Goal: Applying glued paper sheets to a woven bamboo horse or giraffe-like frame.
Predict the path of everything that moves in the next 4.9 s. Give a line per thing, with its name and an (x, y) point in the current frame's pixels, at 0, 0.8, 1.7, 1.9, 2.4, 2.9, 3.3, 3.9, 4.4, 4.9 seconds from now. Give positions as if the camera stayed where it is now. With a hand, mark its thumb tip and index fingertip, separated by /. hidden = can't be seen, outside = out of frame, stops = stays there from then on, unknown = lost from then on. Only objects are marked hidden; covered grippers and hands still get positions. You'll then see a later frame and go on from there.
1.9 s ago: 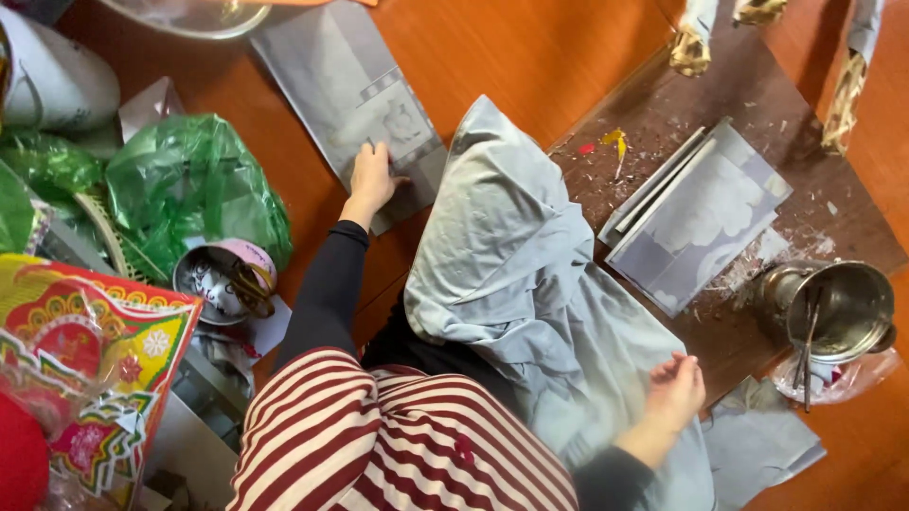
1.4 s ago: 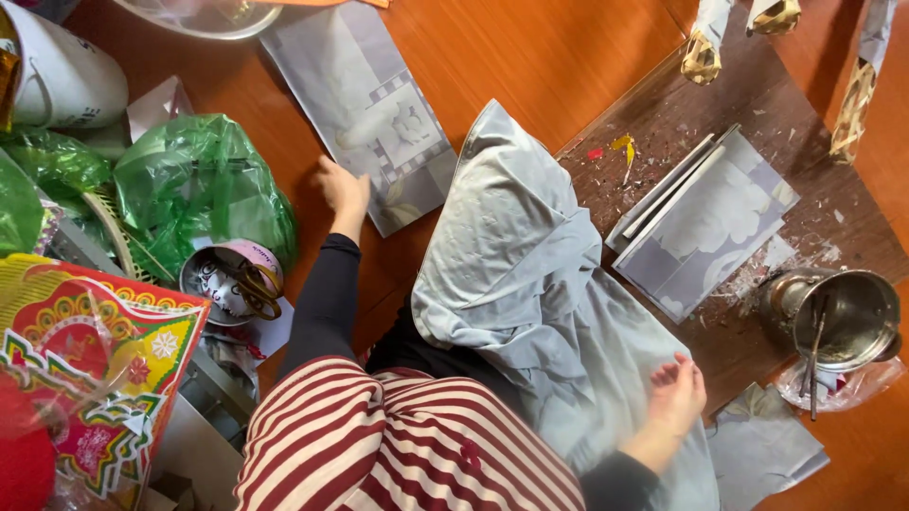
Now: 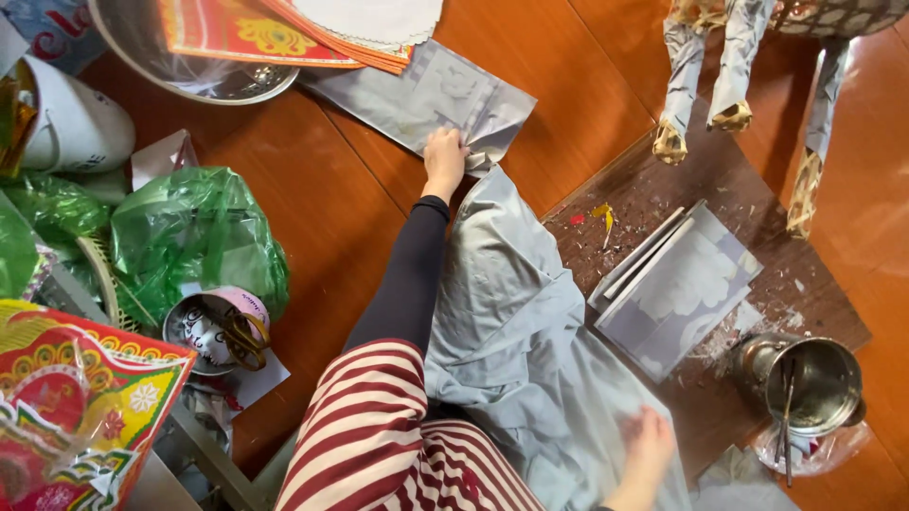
grey patterned paper sheet with yellowish flowers: (422, 99) (627, 217) (696, 306) (699, 303) (705, 311) (743, 327) (706, 309) (715, 314) (731, 304) (708, 289)
grey patterned paper sheet: (391, 102) (498, 79) stops
steel glue pot: (804, 383) (804, 383) (804, 383) (804, 383) (831, 422) stops
wooden glue sticks: (787, 420) (787, 420) (787, 420) (787, 420) (787, 420) (787, 420) (787, 420) (807, 435) (672, 353) (746, 408)
left hand: (469, 153)/(458, 146) (663, 301)/(668, 295) (616, 237)/(618, 198) (609, 239)/(613, 202) (606, 237)/(608, 197) (608, 222)/(602, 188) (611, 222)/(605, 188) (633, 213)/(626, 208) (635, 216)/(636, 206) (611, 209)/(608, 195)
right hand: (650, 408)/(642, 404) (650, 340)/(682, 331) (851, 468)/(869, 493) (807, 424)/(770, 427) (856, 488)/(852, 482) (745, 404)/(774, 400) outside (813, 470)/(814, 476) (679, 431)/(682, 411) (717, 442)/(743, 433)

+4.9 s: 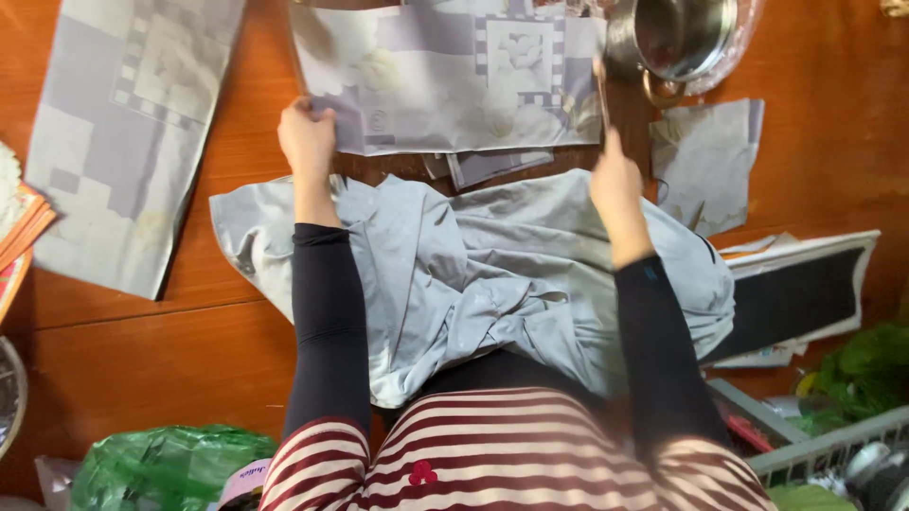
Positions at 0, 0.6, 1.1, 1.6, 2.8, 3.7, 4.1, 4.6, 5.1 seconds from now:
grey patterned paper sheet with yellowish flowers: (449, 81) (413, 57) (404, 75) (398, 61) (470, 71) (458, 33) stops
wooden glue sticks: (604, 102) (485, 59) (314, 76) (373, 121) (589, 89) (587, 56) (675, 68) (672, 20) (672, 20)
left hand: (329, 110)/(315, 103) (327, 120)/(311, 104) (323, 128)/(309, 117) (299, 113)/(308, 118) (319, 104)/(312, 105) (289, 96)/(276, 82) outside (438, 21)/(445, 13) (398, 46)/(332, 16)
right hand: (597, 162)/(606, 134) (497, 118)/(499, 83) (388, 136)/(357, 94) (439, 200)/(430, 184) (580, 142)/(577, 149) (586, 120)/(596, 84) (668, 112)/(680, 87) outside (408, 19)/outside

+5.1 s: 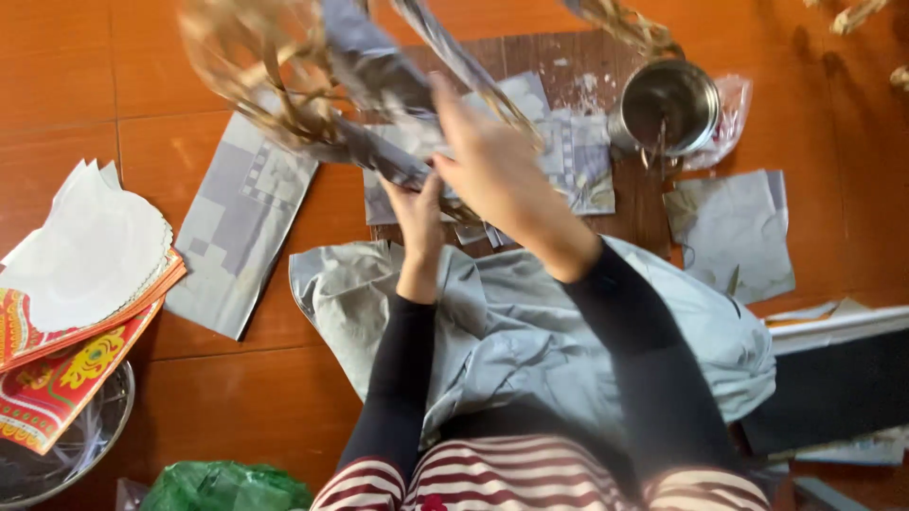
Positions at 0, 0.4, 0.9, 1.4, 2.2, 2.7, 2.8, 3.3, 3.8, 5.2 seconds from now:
woven bamboo animal frame: (320, 71) (556, 159) (512, 176) (517, 188) (538, 195) (534, 202) (532, 200) (517, 201) (505, 194) (540, 195)
left hand: (437, 169)/(386, 149) (468, 239)/(473, 228) (440, 225)/(454, 221) (453, 246)/(450, 229) (466, 248)/(458, 224) (466, 254)/(465, 237) (465, 257)/(467, 237) (467, 242)/(459, 202) (465, 225)/(456, 178) (484, 267)/(479, 210)
right hand: (440, 158)/(442, 81) (542, 276)/(549, 251) (547, 273)/(551, 252) (524, 273)/(524, 249) (608, 126)/(587, 115) (636, 89)/(612, 68) (634, 98)/(609, 78) (567, 251)/(566, 232) (533, 238)/(541, 216) (484, 245)/(488, 214)

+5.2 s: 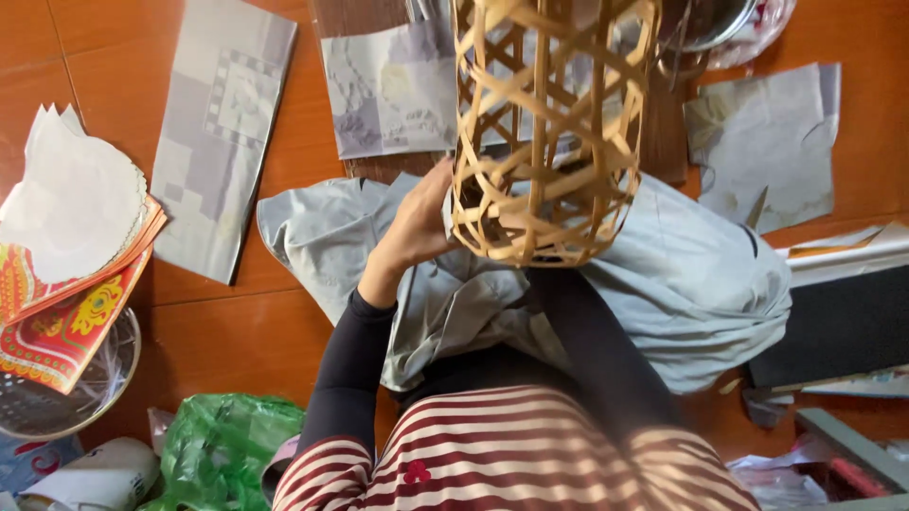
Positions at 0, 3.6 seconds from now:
woven bamboo animal frame: (551, 125) (522, 147)
left hand: (485, 223)/(473, 158) (482, 109)/(489, 103)
right hand: (488, 193)/(489, 156) (529, 193)/(540, 150)

